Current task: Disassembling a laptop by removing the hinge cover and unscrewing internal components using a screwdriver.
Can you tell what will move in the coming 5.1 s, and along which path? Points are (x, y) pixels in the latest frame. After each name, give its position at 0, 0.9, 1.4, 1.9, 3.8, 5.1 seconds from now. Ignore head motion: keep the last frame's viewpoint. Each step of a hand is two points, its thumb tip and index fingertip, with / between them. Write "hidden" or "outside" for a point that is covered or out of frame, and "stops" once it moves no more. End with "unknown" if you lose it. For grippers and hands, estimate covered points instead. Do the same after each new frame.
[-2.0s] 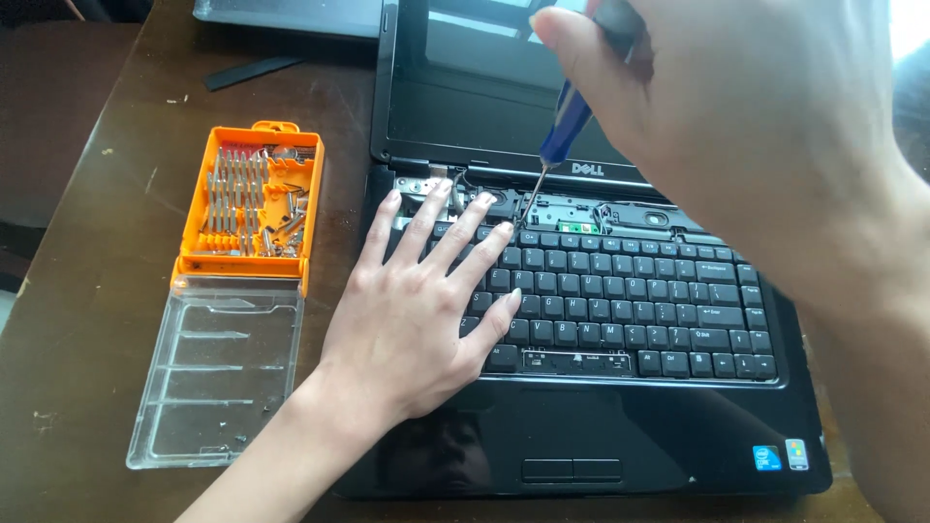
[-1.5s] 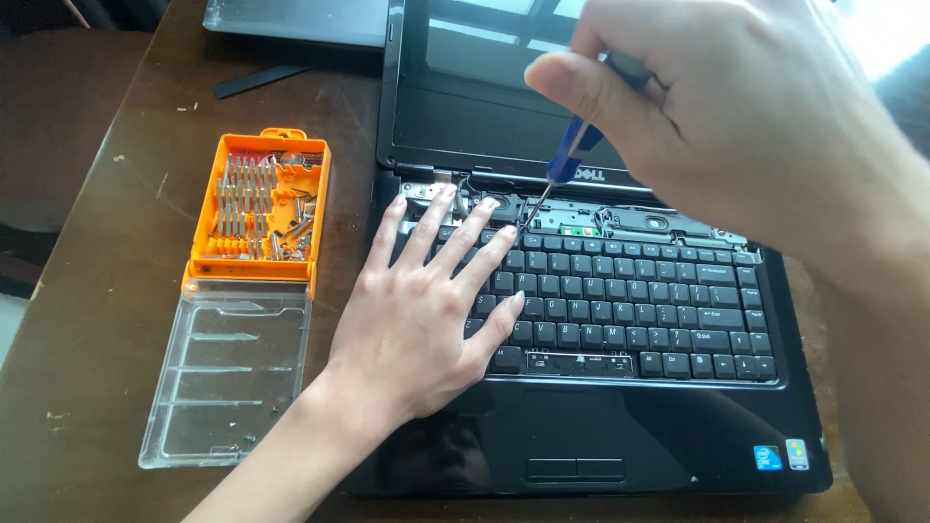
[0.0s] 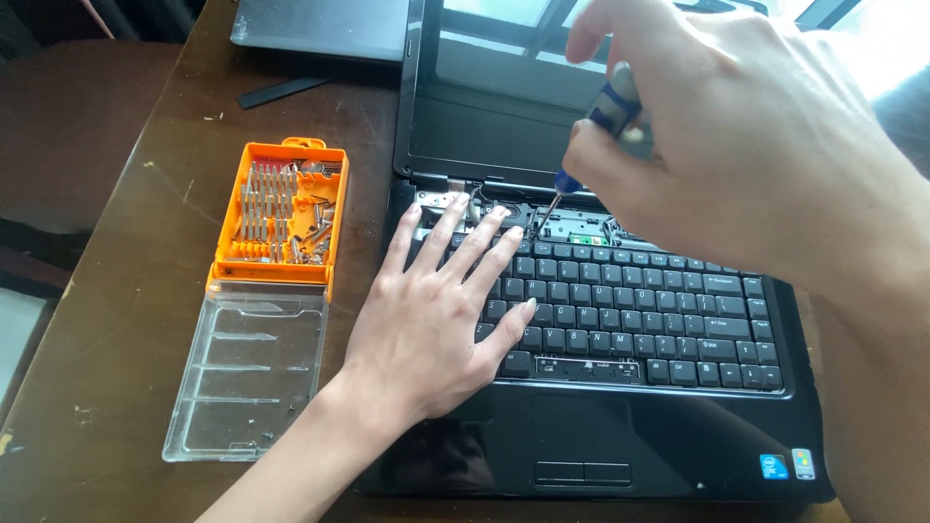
blue and gray screwdriver: (597, 131) (599, 127) (594, 127) (600, 131) (759, 122) (632, 196)
right hand: (578, 118)/(592, 47) (582, 81)/(589, 68) (572, 85)/(599, 80) (596, 85)/(590, 84) outside/(731, 92) (537, 240)/(568, 241)

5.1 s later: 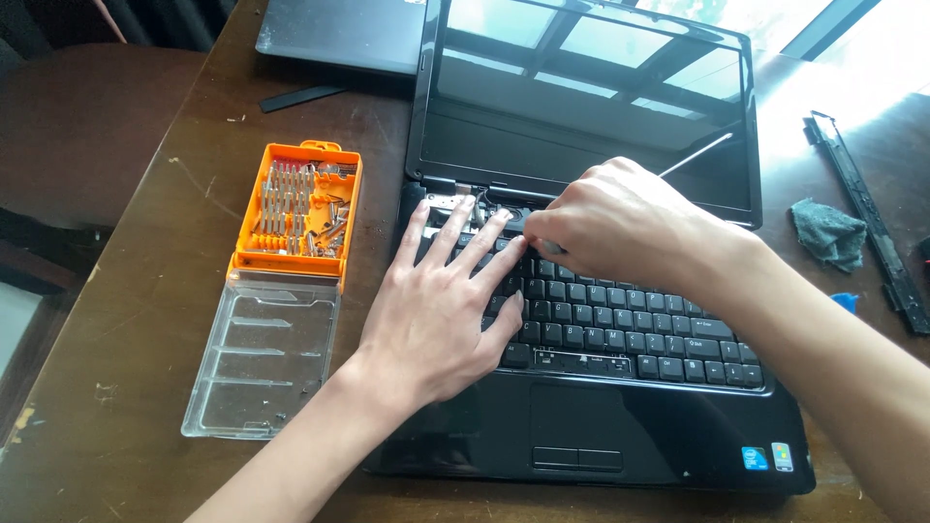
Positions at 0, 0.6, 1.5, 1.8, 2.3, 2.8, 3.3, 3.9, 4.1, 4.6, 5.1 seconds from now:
blue and gray screwdriver: (625, 203) (625, 194) (630, 208) (634, 211) (636, 230) (638, 219) (631, 199) (635, 195) (647, 213) (612, 225) (588, 197)
left hand: (527, 301)/(527, 232) (523, 299)/(524, 234) (521, 298)/(525, 232) (521, 297)/(525, 233) (518, 297)/(525, 234) (515, 298)/(523, 234) (515, 298)/(523, 233) (515, 298)/(524, 233) (516, 298)/(515, 228) (531, 261)/(511, 238) (522, 253)/(517, 241)
right hand: (537, 242)/(565, 243) (541, 238)/(546, 232) (534, 246)/(534, 240) (533, 246)/(539, 239) (541, 245)/(545, 245) (540, 244)/(545, 241) (539, 247)/(538, 237) (549, 229)/(552, 224) (559, 241)/(556, 235) (559, 230)/(539, 234) (556, 216)/(542, 243)

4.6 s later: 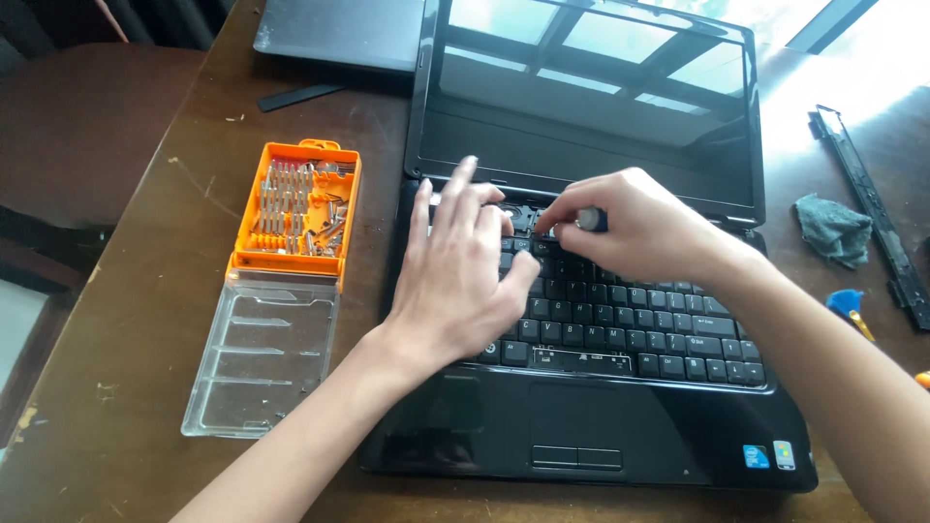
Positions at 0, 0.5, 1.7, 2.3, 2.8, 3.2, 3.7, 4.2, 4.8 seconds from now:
blue and gray screwdriver: (610, 221) (585, 193) (622, 170) (634, 215) (628, 193) (633, 182) (675, 159) (448, 238) (388, 267)
left hand: (528, 258)/(508, 235) (519, 250)/(514, 238) (526, 171)/(544, 231) (518, 170)/(536, 226) (512, 170)/(536, 219) (507, 175)/(527, 214) (536, 206)/(523, 264) (553, 240)/(529, 189) (558, 248)/(532, 191)
right hand: (557, 227)/(536, 231) (553, 212)/(539, 239) (554, 190)/(561, 195) (542, 239)/(547, 231) (535, 226)/(561, 227) (541, 237)/(557, 219) (597, 151)/(615, 158) (344, 312)/(376, 313) (273, 342)/(313, 357)

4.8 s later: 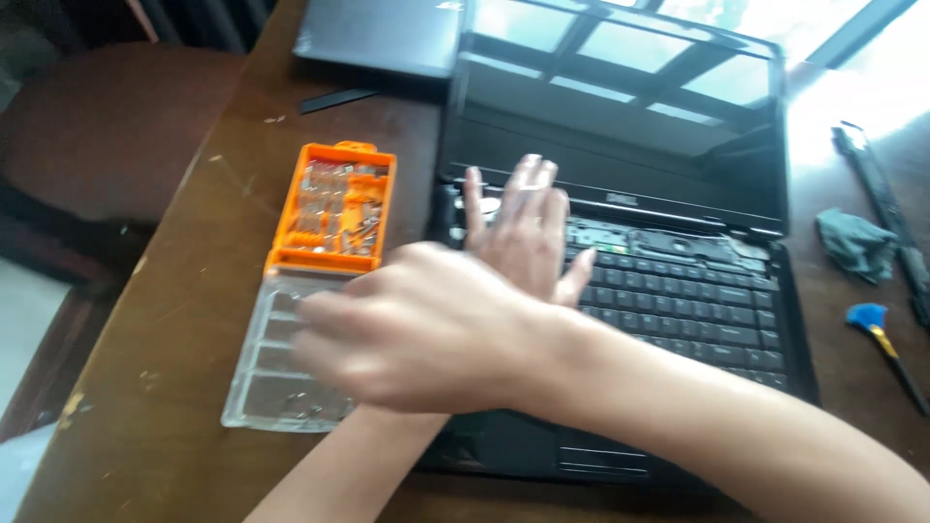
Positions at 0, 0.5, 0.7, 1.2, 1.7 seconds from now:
blue and gray screwdriver: (436, 269) (870, 388) (882, 431) (898, 425) (800, 312)
left hand: (589, 255)/(565, 199) (603, 277)/(587, 241) (600, 253)/(562, 251) (620, 228)/(581, 233) (590, 296)/(577, 235)
right hand: (327, 339)/(366, 353) (769, 352)/(788, 362) (766, 392)/(789, 395) (789, 386)/(806, 379) (697, 298)/(707, 250)

